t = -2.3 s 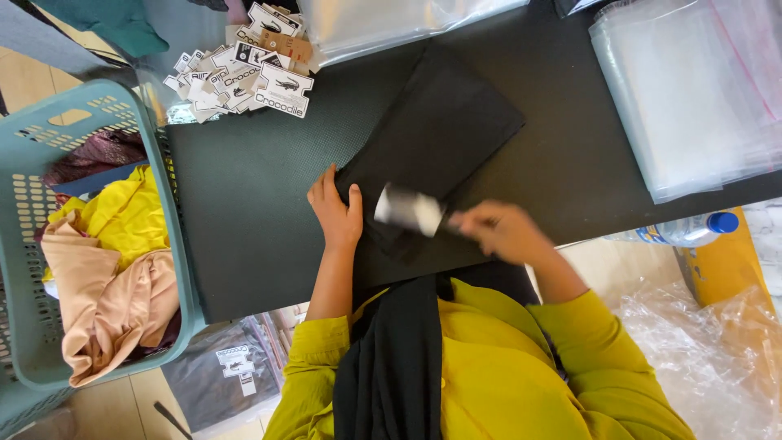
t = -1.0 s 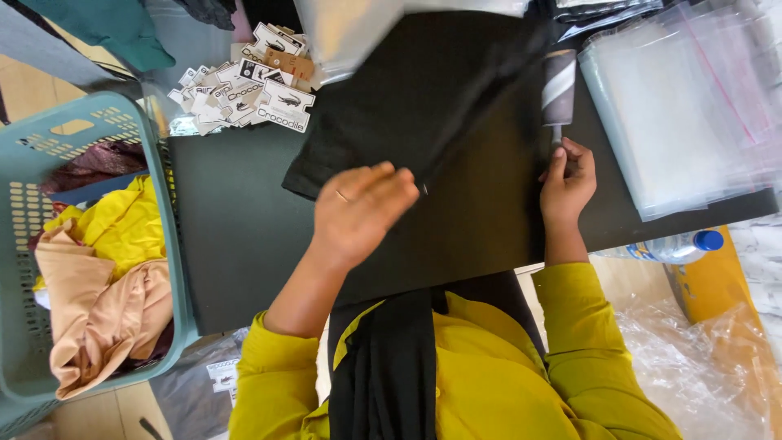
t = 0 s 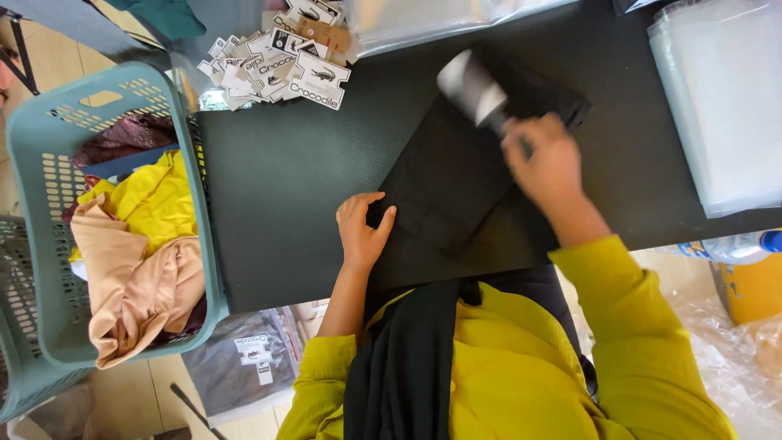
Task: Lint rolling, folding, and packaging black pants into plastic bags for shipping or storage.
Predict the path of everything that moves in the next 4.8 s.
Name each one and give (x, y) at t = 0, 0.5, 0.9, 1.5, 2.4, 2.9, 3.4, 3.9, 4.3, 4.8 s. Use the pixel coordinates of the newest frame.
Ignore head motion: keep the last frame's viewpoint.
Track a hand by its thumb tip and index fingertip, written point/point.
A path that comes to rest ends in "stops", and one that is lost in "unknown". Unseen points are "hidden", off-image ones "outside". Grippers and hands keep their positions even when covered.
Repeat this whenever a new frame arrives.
lint roller: (478, 95) (501, 82) (486, 91) (497, 78) (460, 122) (513, 138) (483, 182) (467, 213) (480, 180) (563, 98)
left hand: (392, 208)/(382, 199) (380, 405)/(427, 330) (361, 335)/(371, 315) (387, 194)/(386, 184) (378, 191)/(387, 184) (403, 206)/(384, 174) (401, 206)/(387, 178) stops
right hand: (507, 148)/(511, 143) (522, 136)/(526, 131) (517, 135)/(519, 127) (521, 125)/(524, 118) (502, 153)/(503, 148) (561, 172)/(558, 172) (537, 199)/(533, 197) (526, 216)/(522, 216) (538, 202)/(536, 201) (595, 153)/(597, 152)

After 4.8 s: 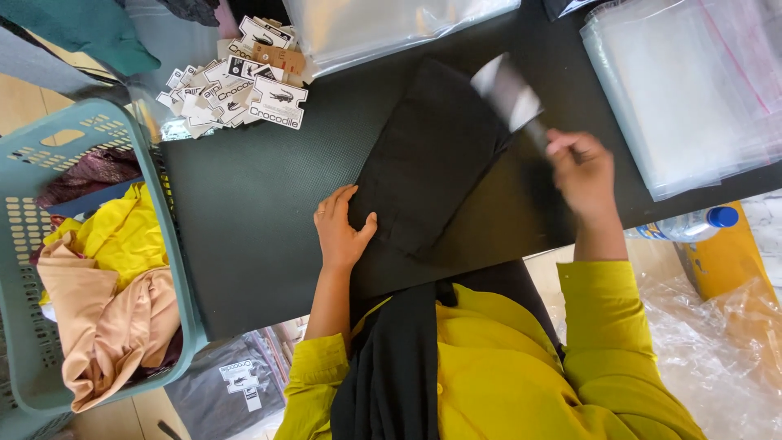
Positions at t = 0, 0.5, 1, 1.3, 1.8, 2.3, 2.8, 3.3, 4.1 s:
folded black pants: (430, 156) (433, 158) (435, 161) (438, 159) (439, 159) (435, 159) (436, 164) (397, 242) (445, 157)
lint roller: (512, 98) (527, 91) (497, 109) outside outside hidden hidden hidden hidden
clear zip plastic bag: (687, 92) (687, 92) (687, 92) (687, 92) (687, 92) (697, 77) (658, 69) (461, 156) (266, 186)
left hand: (373, 213)/(357, 188) (374, 213)/(358, 189) (374, 211)/(359, 189) (375, 208)/(360, 186) (373, 207)/(358, 185) (371, 208)/(356, 188) (372, 210)/(358, 191) (355, 225)/(363, 203) (255, 197)/(224, 185)
right hand: (548, 147)/(550, 146) (553, 142)/(554, 133) (543, 142)/(547, 139) (576, 43)/(581, 38) (567, 31)/outside (657, 151)/(655, 139) (672, 107)/(671, 104) (400, 224)/(398, 223) (475, 173)/(504, 161)

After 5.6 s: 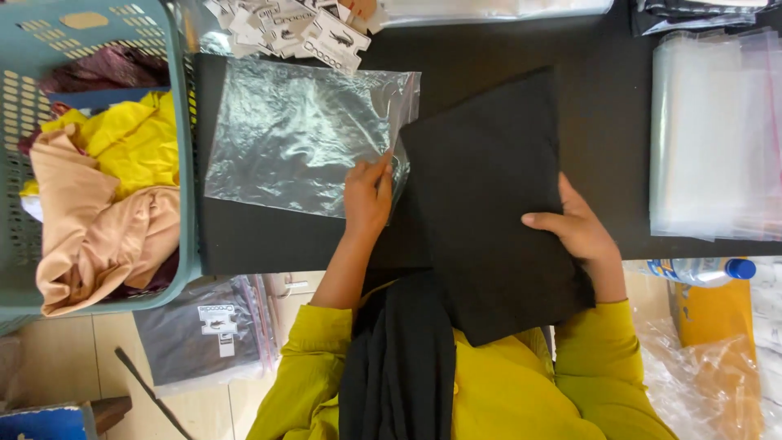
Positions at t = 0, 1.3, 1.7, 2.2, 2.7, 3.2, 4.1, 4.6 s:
folded black pants: (495, 208) (452, 237) (445, 237) (424, 203) (393, 188) (300, 151) (279, 137) (279, 133)
clear zip plastic bag: (312, 141) (303, 133) (298, 131) (292, 132) (287, 137) (280, 135) (276, 128) (277, 126)
left hand: (385, 168)/(388, 153) (382, 185)/(382, 154) (374, 175)/(381, 142) (370, 203)/(357, 170) (370, 215)/(358, 180) (368, 224)/(357, 182) (369, 210)/(360, 179) (367, 206)/(362, 177)
right hand: (528, 218)/(534, 164) (446, 220)/(419, 186) (436, 219)/(405, 187) (517, 175)/(525, 154) (457, 209)/(474, 192) (362, 185)/(370, 148) (395, 122)/(392, 89) (406, 108)/(394, 95)

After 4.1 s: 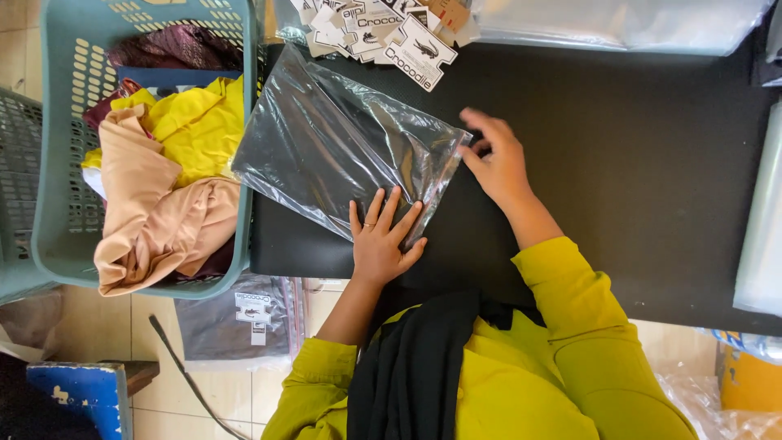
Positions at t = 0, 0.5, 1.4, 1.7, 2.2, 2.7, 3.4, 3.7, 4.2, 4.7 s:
folded black pants: (342, 147) (342, 143) (345, 149) (345, 149) (345, 149) (345, 149) (345, 149) (345, 149) (345, 149) (376, 170)
clear zip plastic bag: (348, 147) (348, 144) (352, 151) (353, 156) (357, 151) (353, 143) (351, 155) (353, 154) (355, 151) (380, 175)
wide white Crocodile tag: (420, 54) (420, 54) (498, 170) (461, 244) (395, 199) (396, 195) (394, 201) (399, 201) (392, 199) (411, 234)
narrow black-and-white tag: hidden hidden (424, 48) (424, 48) (424, 48) (424, 39) (490, 251) (410, 213) (399, 216) (414, 249)
left hand: (426, 237)/(422, 206) (424, 233)/(424, 204) (403, 234)/(417, 205) (401, 237)/(414, 203) (422, 230)/(419, 203) (422, 232)/(420, 204) (403, 236)/(406, 205) (406, 237)/(401, 209) (408, 228)/(414, 208) (412, 263)/(431, 252)
right hand: (467, 150)/(471, 117) (479, 134)/(468, 120) (526, 154)/(529, 147) (477, 212)/(476, 206) (466, 197)/(460, 182) (421, 78)/(440, 68) (506, 217)/(498, 213) (435, 195)/(432, 161) (462, 164)/(464, 125) (479, 211)/(481, 212)

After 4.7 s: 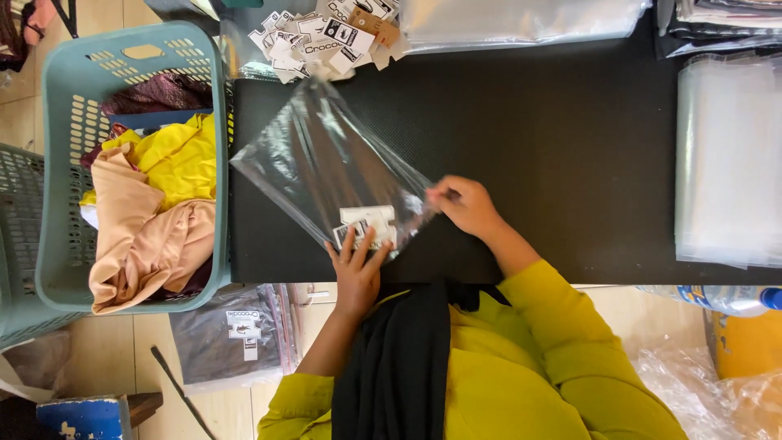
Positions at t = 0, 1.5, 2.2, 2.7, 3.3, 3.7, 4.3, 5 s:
folded black pants: (332, 174) (464, 139) (458, 144) (460, 147) (458, 152) stops
clear zip plastic bag: (335, 176) (464, 147) (459, 151) (461, 153) (459, 158) stops
wide white Crocodile tag: (369, 226) (447, 175) stops
narrow black-and-white tag: (363, 233) (457, 146) stops
left hand: (376, 255)/(391, 242) (401, 230)/(405, 230) (398, 241)/(409, 235) (399, 242)/(409, 234) (397, 245)/(391, 234) (396, 244)/(392, 235) (396, 244)/(394, 235) (396, 255)/(393, 235)
right hand: (430, 199)/(431, 200) (433, 240)/(428, 219) (449, 258)/(440, 258) (416, 233)/(417, 233) (414, 238)/(409, 235) (414, 242)/(411, 236) (404, 243)/(405, 238) (415, 238)/(426, 242)

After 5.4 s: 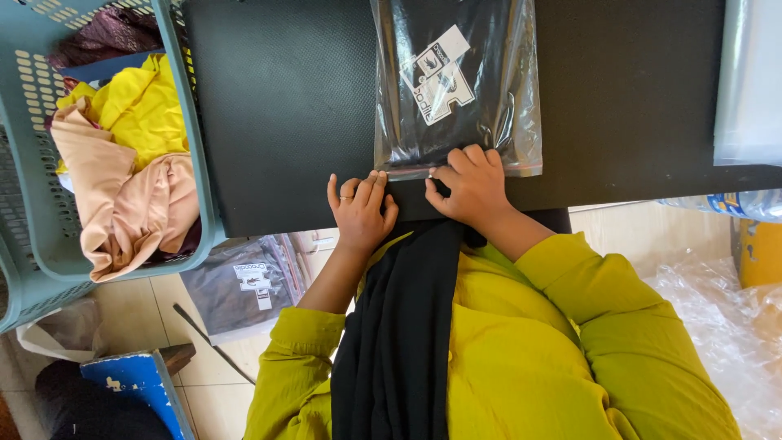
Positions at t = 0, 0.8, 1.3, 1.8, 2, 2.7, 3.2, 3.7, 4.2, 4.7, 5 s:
wide white Crocodile tag: (441, 89) (437, 86) (439, 89) (439, 89) (437, 88) (437, 87) (439, 86) (439, 87) (438, 87) (429, 114) (443, 108)
narrow black-and-white tag: (441, 51) (441, 50) (444, 51) (443, 48) (442, 51) (439, 50) (442, 50) (442, 51) (443, 51) (443, 84) hidden
left hand: (389, 195)/(385, 175) (435, 196)/(433, 170) (431, 197)/(434, 171) (431, 198)/(432, 173) (450, 194)/(451, 164) (477, 193)/(478, 166) (483, 197)/(480, 167) (480, 198)/(480, 168) (468, 185)/(467, 155) (428, 167)/(410, 133) (458, 68)/(450, 24)
right hand: (428, 173)/(440, 178) (437, 174)/(446, 173) (473, 167)/(483, 175) (509, 167)/(513, 177) (495, 174)/(497, 169) (488, 169)/(492, 174) (488, 164)/(500, 173) (523, 163)/(531, 175) (542, 154)/(544, 139) (470, 224)/(490, 223) (467, 66)/outside

